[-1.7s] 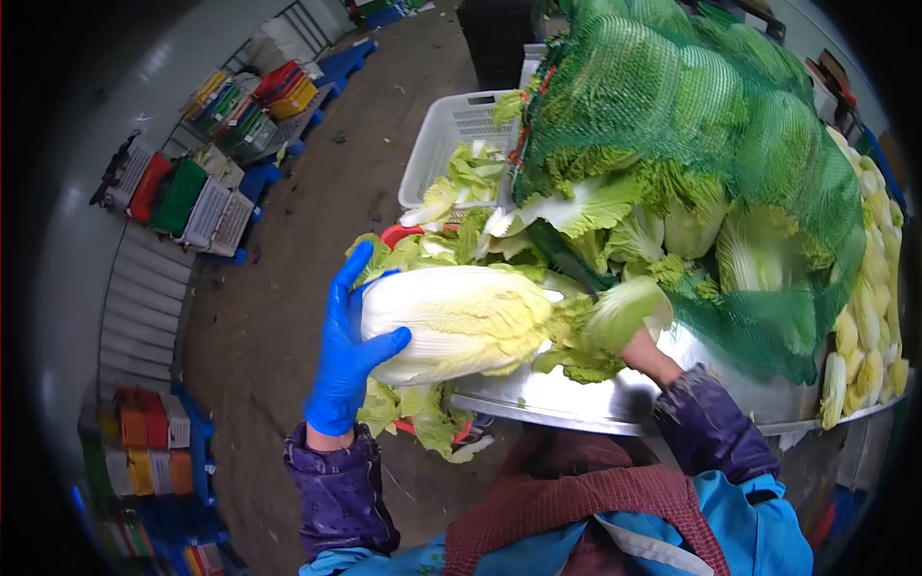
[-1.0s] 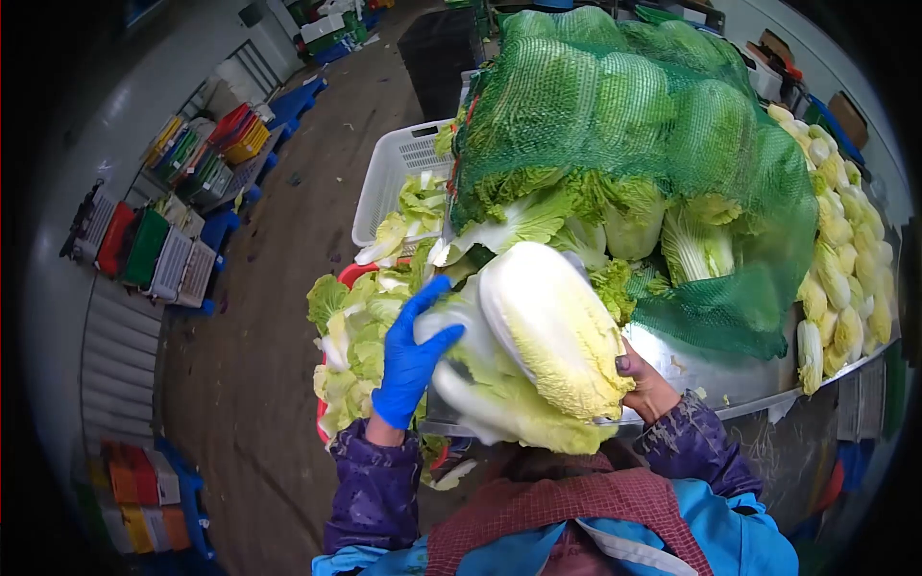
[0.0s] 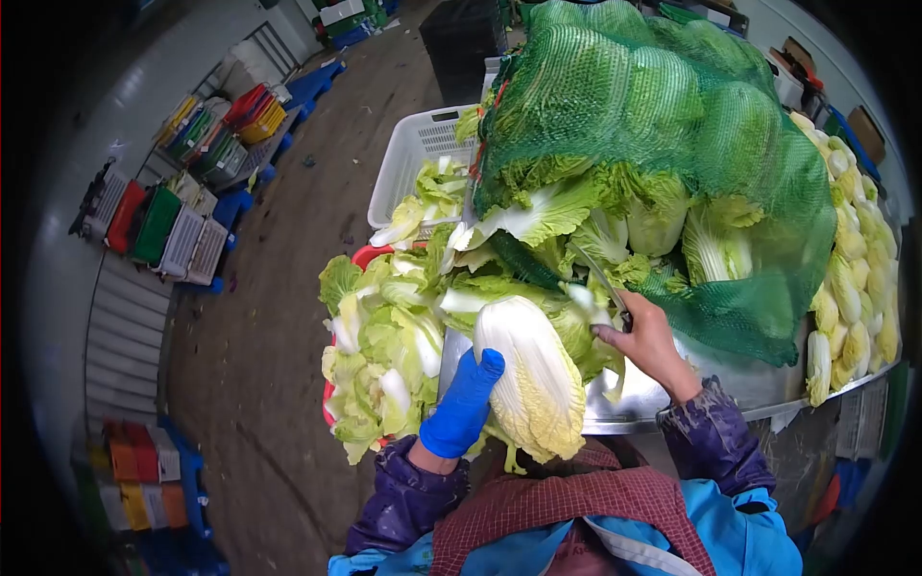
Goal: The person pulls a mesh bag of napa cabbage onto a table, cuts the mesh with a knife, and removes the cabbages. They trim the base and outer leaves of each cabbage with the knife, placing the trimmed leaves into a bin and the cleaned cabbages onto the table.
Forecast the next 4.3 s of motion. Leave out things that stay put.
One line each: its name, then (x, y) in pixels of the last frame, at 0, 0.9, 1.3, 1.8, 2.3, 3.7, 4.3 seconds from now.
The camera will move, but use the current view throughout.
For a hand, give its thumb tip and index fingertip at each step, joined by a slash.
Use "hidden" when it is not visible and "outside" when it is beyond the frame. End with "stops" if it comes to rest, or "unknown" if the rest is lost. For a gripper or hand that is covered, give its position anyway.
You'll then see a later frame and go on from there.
pale yellow napa cabbage: (530, 377) (507, 372) (503, 346) (512, 372) (532, 395) (571, 359) (776, 330)
curved knife: (611, 295) (594, 298) (515, 317) (522, 322) (580, 316) (661, 295) (803, 321)
left hand: (496, 352)/(510, 333) (434, 322)/(515, 295) (483, 354)/(474, 306) (529, 351)/(498, 301) (485, 313)/(480, 287) (542, 300)/(577, 306) (742, 327)/(728, 293)
right hand: (598, 325)/(608, 295) (565, 365)/(561, 336) (531, 380)/(537, 316) (552, 379)/(540, 303) (576, 387)/(565, 322) (655, 355)/(648, 312) (793, 357)/(784, 322)

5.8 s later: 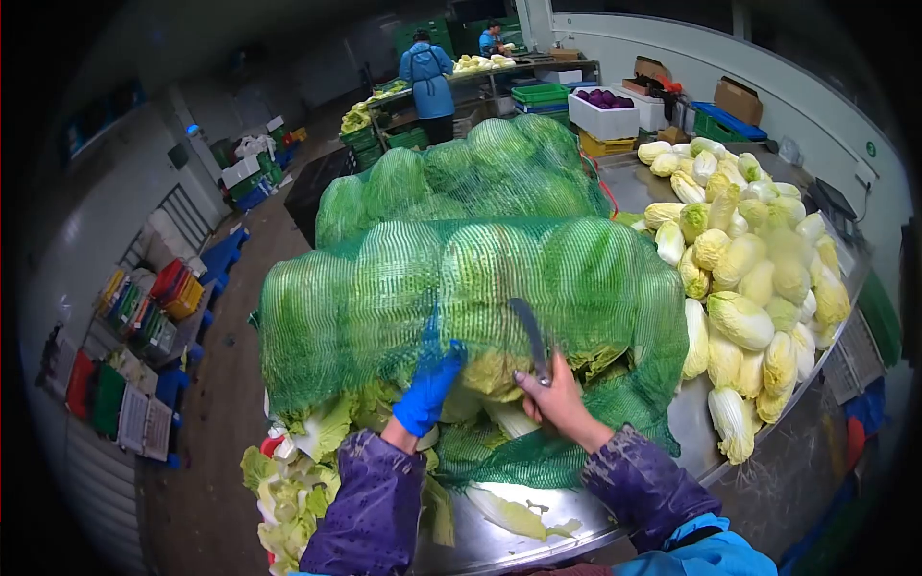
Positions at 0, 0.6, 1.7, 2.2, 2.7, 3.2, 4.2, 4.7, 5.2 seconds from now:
large napa cabbage: (493, 314) (466, 529) (433, 536) (405, 523) (405, 524) (419, 524) (410, 528) (413, 527) (386, 515)
curved knife: (536, 343) (478, 556) (466, 497) (462, 517) (442, 502) (450, 497) (395, 521) (406, 504) (449, 490)
left hand: (459, 357)/(460, 341) (403, 540)/(422, 527) (400, 566)/(385, 514) (401, 559)/(367, 503) (401, 556)/(371, 502) (409, 563)/(372, 512) (347, 524)/(347, 499) (347, 520)/(314, 492) (337, 518)/(331, 489)
right hand: (516, 376)/(531, 354) outside/(472, 545) (459, 529)/(467, 507) (464, 537)/(466, 518) (465, 521)/(465, 515) (460, 522)/(459, 503) (388, 546)/(402, 514) (385, 547)/(410, 524) (430, 529)/(444, 516)

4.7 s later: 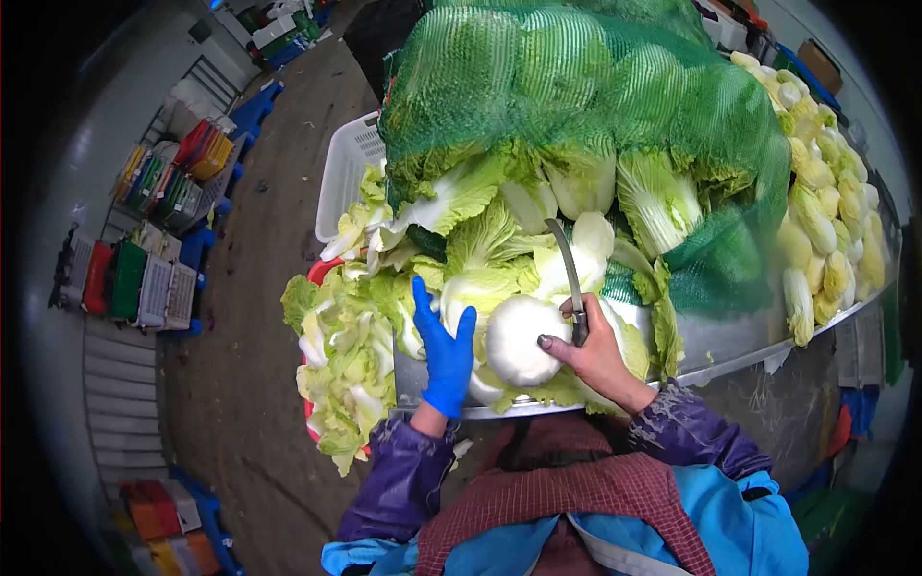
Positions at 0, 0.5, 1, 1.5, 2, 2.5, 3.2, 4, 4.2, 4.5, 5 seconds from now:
large napa cabbage: (524, 341) (500, 316) (517, 330) (485, 298) (479, 313) (493, 351) (535, 391) (493, 359) (469, 344) (487, 346) (450, 338)
curved knife: (572, 284) (596, 283) (544, 289) (563, 276) (556, 249) (556, 329) (533, 346) (499, 370) (652, 200) (519, 255) (579, 260)
left hand: (477, 315)/(434, 281) (492, 298)/(478, 263) (553, 367)/(471, 309) (472, 291)/(442, 258) (395, 288)/(429, 264) (462, 358)/(467, 301) (517, 424)/(527, 335) (450, 340)/(471, 320) (403, 326)/(440, 302) (417, 332)/(445, 310) (386, 315)/(422, 293)
right hand: (540, 344)/(565, 315) (569, 331)/(583, 317) (553, 296)/(539, 300) (551, 305)/(543, 289) (563, 294)/(553, 272) (577, 353)/(571, 315) (608, 322)/(600, 306) (516, 403)/(528, 318) (600, 294)/(623, 219) (533, 328)/(528, 274) (584, 321)/(582, 262)

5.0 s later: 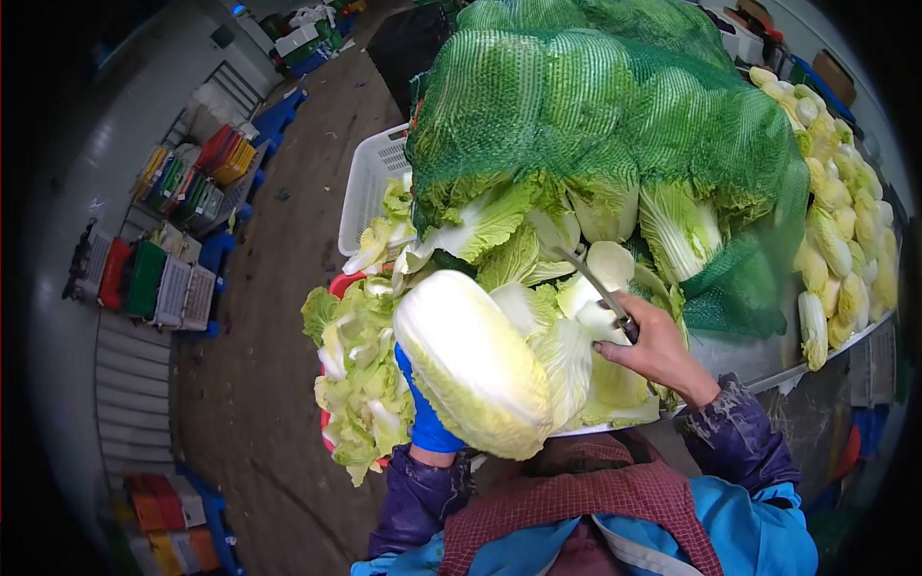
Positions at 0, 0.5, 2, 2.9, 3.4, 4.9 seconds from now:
large napa cabbage: (473, 364) (565, 297) (540, 409) (481, 374) (509, 355) (524, 350)
curved knife: (601, 291) (650, 294) (594, 351) (557, 290) (593, 288) (567, 291)
left hand: (411, 341)/(446, 318) (488, 313)/(452, 271) (535, 456)/(523, 369) (417, 353)/(492, 310) (512, 388)/(471, 324) (557, 404)/(471, 305)
right hand: (603, 351)/(604, 293) (622, 363)/(610, 287) (613, 396)/(604, 342) (557, 350)/(561, 309) (578, 364)/(572, 310) (557, 378)/(558, 305)

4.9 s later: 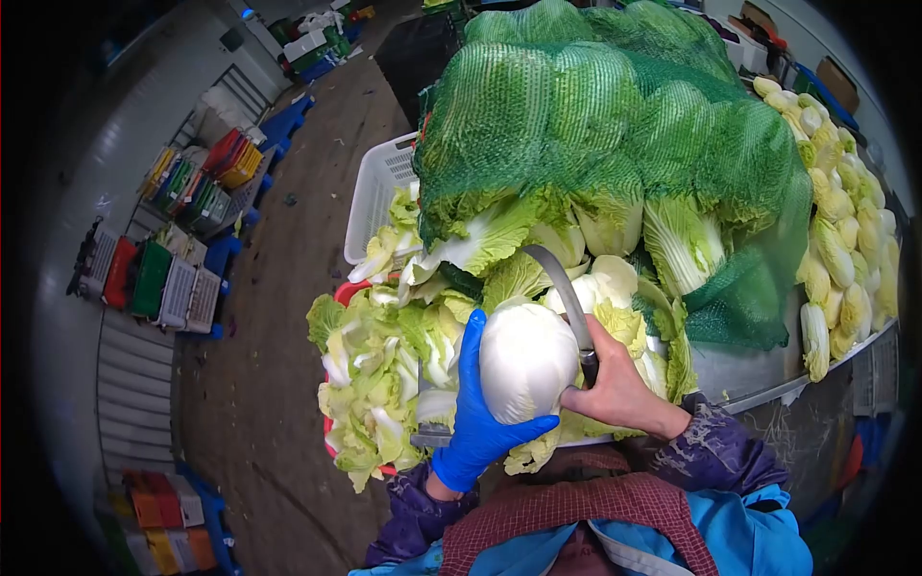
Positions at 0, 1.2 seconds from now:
large napa cabbage: (527, 363) (505, 364)
left hand: (558, 416)/(476, 318) (457, 355)/(486, 337)
right hand: (559, 390)/(561, 319) (556, 354)/(555, 319)

